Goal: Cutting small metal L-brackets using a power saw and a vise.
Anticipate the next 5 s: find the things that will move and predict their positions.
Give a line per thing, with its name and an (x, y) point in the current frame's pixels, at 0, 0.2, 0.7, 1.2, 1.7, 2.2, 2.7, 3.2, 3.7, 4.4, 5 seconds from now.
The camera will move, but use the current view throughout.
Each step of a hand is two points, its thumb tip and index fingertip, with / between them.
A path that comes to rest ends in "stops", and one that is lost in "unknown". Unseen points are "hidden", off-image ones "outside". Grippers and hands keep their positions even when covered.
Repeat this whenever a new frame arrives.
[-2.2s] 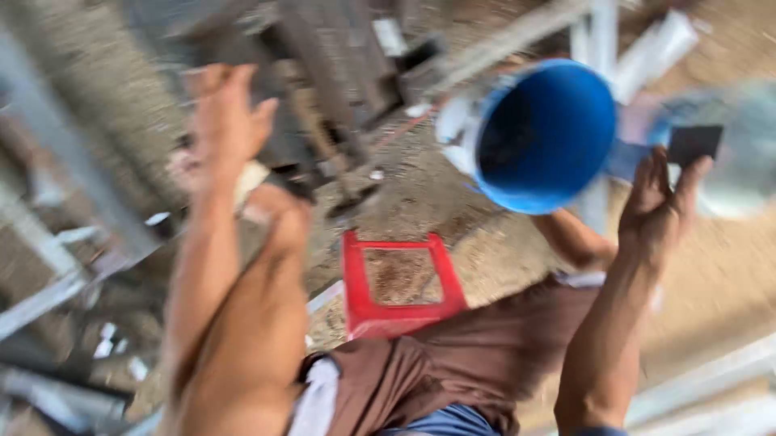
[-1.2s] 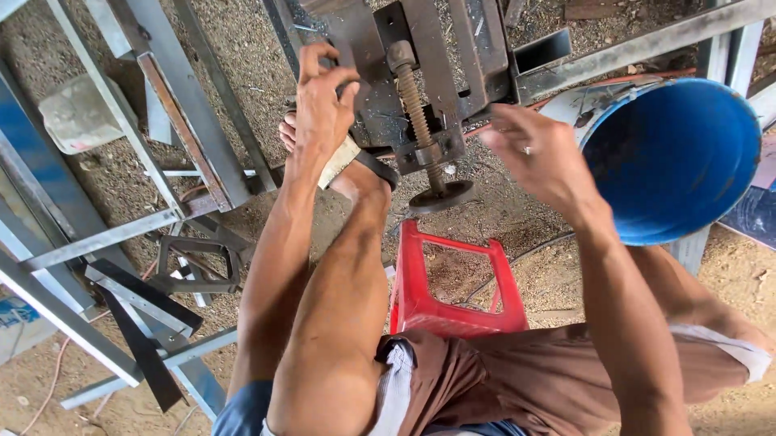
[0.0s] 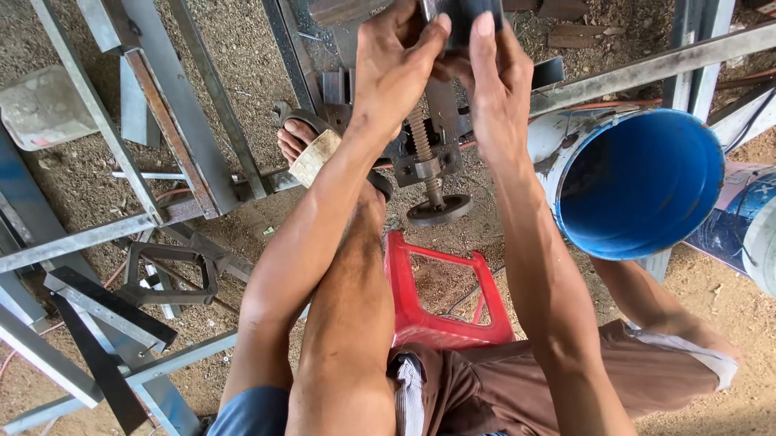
small dark metal L-bracket: (462, 17) outside outside outside (442, 11) outside outside outside (478, 9) (511, 23) (551, 31)
left hand: (448, 18)/(437, 36) outside/(465, 0) outside outside (423, 24)/(432, 12) outside outside outside/(442, 12) (457, 39)/(450, 38) (493, 59)/(504, 45) (479, 79)/(494, 66)
right hand: (483, 26)/outside (478, 2)/(472, 2) outside outside (452, 46)/outside (492, 1)/outside (483, 3)/outside (478, 8)/(458, 2) (494, 19)/(485, 42) outside (524, 13)/outside

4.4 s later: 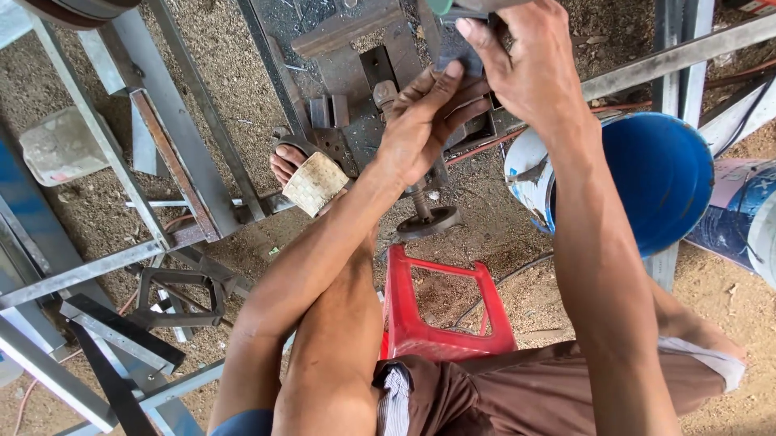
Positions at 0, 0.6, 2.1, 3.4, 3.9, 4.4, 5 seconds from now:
small dark metal L-bracket: (456, 51) (489, 57) (383, 64) (354, 4) (379, 17) (393, 14) (397, 13)
left hand: (453, 82)/(461, 68) (444, 100)/(460, 86) (413, 75)/(358, 29) (363, 36)/(359, 16) (402, 42)/(401, 44) (367, 4)/outside (386, 2)/(379, 31)
right hand: (462, 17)/(471, 20) (472, 40)/(457, 9) outside (480, 115)/(480, 101) (509, 182)/(505, 175) (403, 82)/(406, 43) (416, 21)/(410, 58)

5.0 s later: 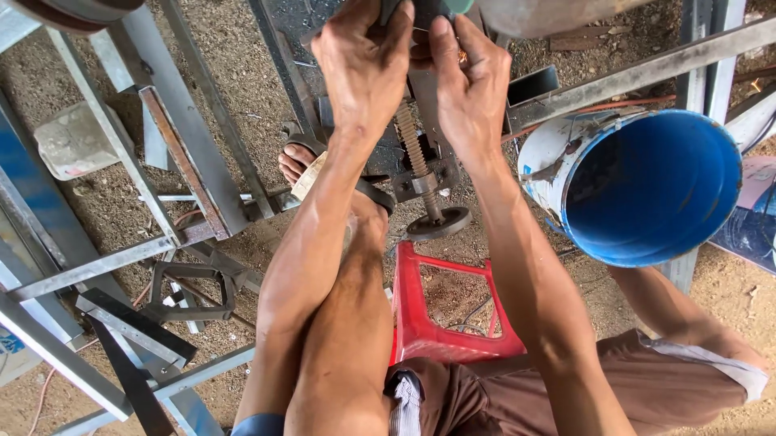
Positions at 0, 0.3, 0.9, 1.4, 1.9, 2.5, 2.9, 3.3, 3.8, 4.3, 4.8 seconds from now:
small dark metal L-bracket: (418, 13) (356, 16) (413, 13) (415, 16) (438, 7) (422, 3) (436, 13) (442, 9) (420, 8) (428, 13) (510, 32)
left hand: (406, 1)/(398, 31) (341, 29)/(344, 52) outside/(396, 27) (391, 8)/(385, 25) outside/(419, 6) outside (418, 11)/(412, 25) (431, 4)/(431, 16) outside/(400, 22) (420, 12)/(414, 23) (490, 38)/(486, 48)
right hand: (439, 23)/(431, 61) (382, 45)/(369, 54) (429, 19)/(458, 59) (415, 29)/(401, 40) (434, 24)/(424, 29) (424, 25)/(410, 8) (441, 24)/(447, 62) (452, 19)/(445, 52) (438, 6)/(451, 51) (445, 27)/(443, 61) (499, 57)/(489, 51)

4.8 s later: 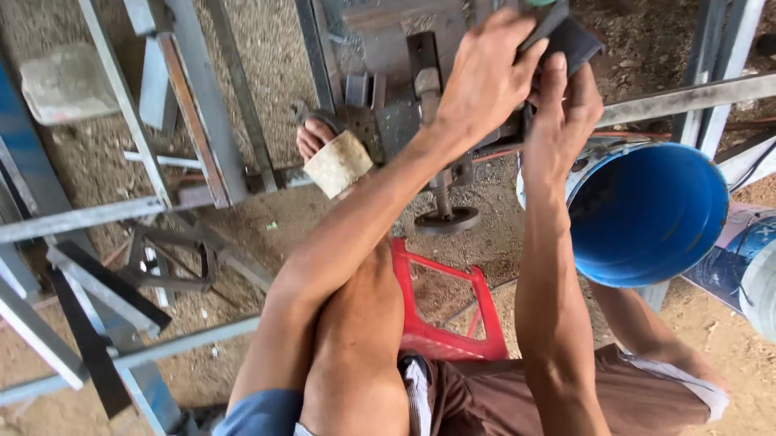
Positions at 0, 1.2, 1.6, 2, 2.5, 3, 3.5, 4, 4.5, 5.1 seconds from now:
small dark metal L-bracket: (564, 39) (541, 22) (570, 30) (489, 22) (477, 17) (511, 23) (486, 48) (557, 29) (493, 3) (532, 30)
left hand: (541, 42)/(532, 52) (483, 92)/(477, 66) (494, 66)/(502, 48) (462, 19)/(457, 15) (468, 9)/outside outside (471, 32)/(464, 12) (459, 34)/(468, 21) (488, 33)/(481, 13) (495, 39)/(497, 18)
right hand: (554, 59)/(540, 54) (596, 12)/(616, 32) (584, 19)/(581, 47) (491, 47)/(469, 70) (478, 63)/(464, 72) (507, 34)/(496, 54) (488, 74)/(467, 88) (578, 34)/(552, 63) (531, 4)/(523, 55) (530, 40)/(498, 59)

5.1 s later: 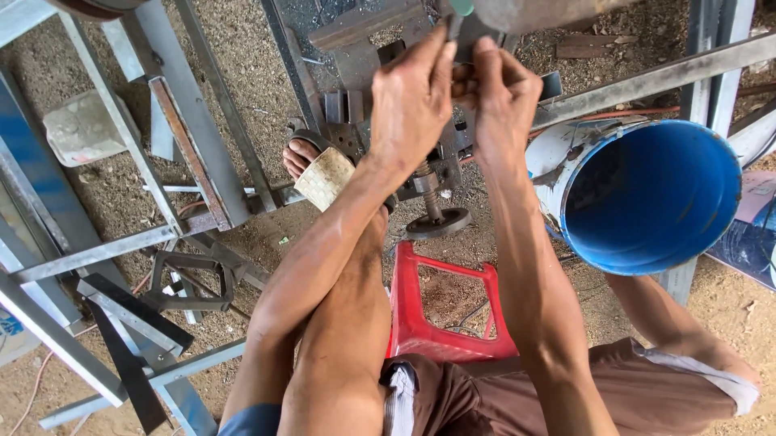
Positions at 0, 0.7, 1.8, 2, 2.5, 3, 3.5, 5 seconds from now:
small dark metal L-bracket: (478, 36) (414, 36) (416, 55) (409, 58) (501, 34) (578, 145) (634, 226) hidden
small dark metal L-bracket: (336, 108) (336, 108) (336, 108) (336, 108) (336, 108) (336, 108) (351, 103) (595, 237)
small dark metal L-bracket: (355, 107) (355, 107) (355, 107) (355, 107) (355, 107) (355, 107) (360, 107) (523, 220)
left hand: (442, 51)/(445, 29) (397, 59)/(396, 33) (409, 83)/(418, 92) (411, 93)/(409, 82) (457, 131)/(458, 102) (322, 81)/(320, 67) (363, 107)/(357, 92) (502, 150)/(525, 166)
right hand: (475, 48)/(451, 68) (419, 61)/(393, 54) (437, 54)/(441, 52) (425, 70)/(433, 48) (503, 26)/(518, 22) (494, 42)/outside (636, 226)/(636, 216) (598, 284)/(578, 199)

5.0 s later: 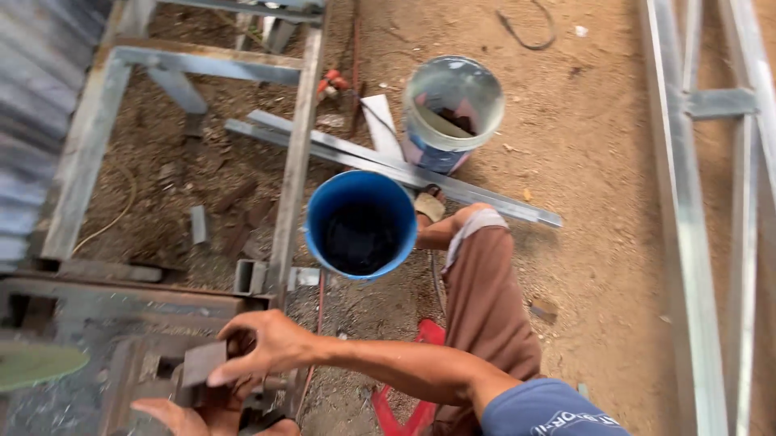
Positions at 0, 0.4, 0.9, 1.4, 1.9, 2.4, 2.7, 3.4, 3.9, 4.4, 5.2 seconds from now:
small dark metal L-bracket: (204, 365) (118, 398) (41, 416) (13, 423) (28, 417) (47, 405) (18, 416) (56, 384) (83, 364) (48, 397) (77, 414)
small dark metal L-bracket: (194, 392) (175, 418) outside outside outside (52, 427) outside (60, 406) (93, 377) (45, 423) (77, 432)
left hand: (131, 399)/(216, 347) (183, 395)/(190, 383) (124, 387)/(127, 385) (96, 379)/(104, 371) (111, 382)/(112, 377) (112, 378)/(117, 388) (78, 381)/(70, 389) (108, 361)/(108, 362) (125, 345)/(128, 352) (86, 375)/(101, 373) (117, 385)/(116, 377)
right hand: (220, 379)/(217, 343) (193, 385)/(174, 359) (122, 359)/(138, 369) (83, 365)/(112, 360) (94, 369)/(87, 365) (107, 371)/(114, 370) (87, 365)/(98, 367) (117, 349)/(121, 352) (133, 339)/(136, 334) (118, 349)/(133, 346) (130, 364)/(131, 352)

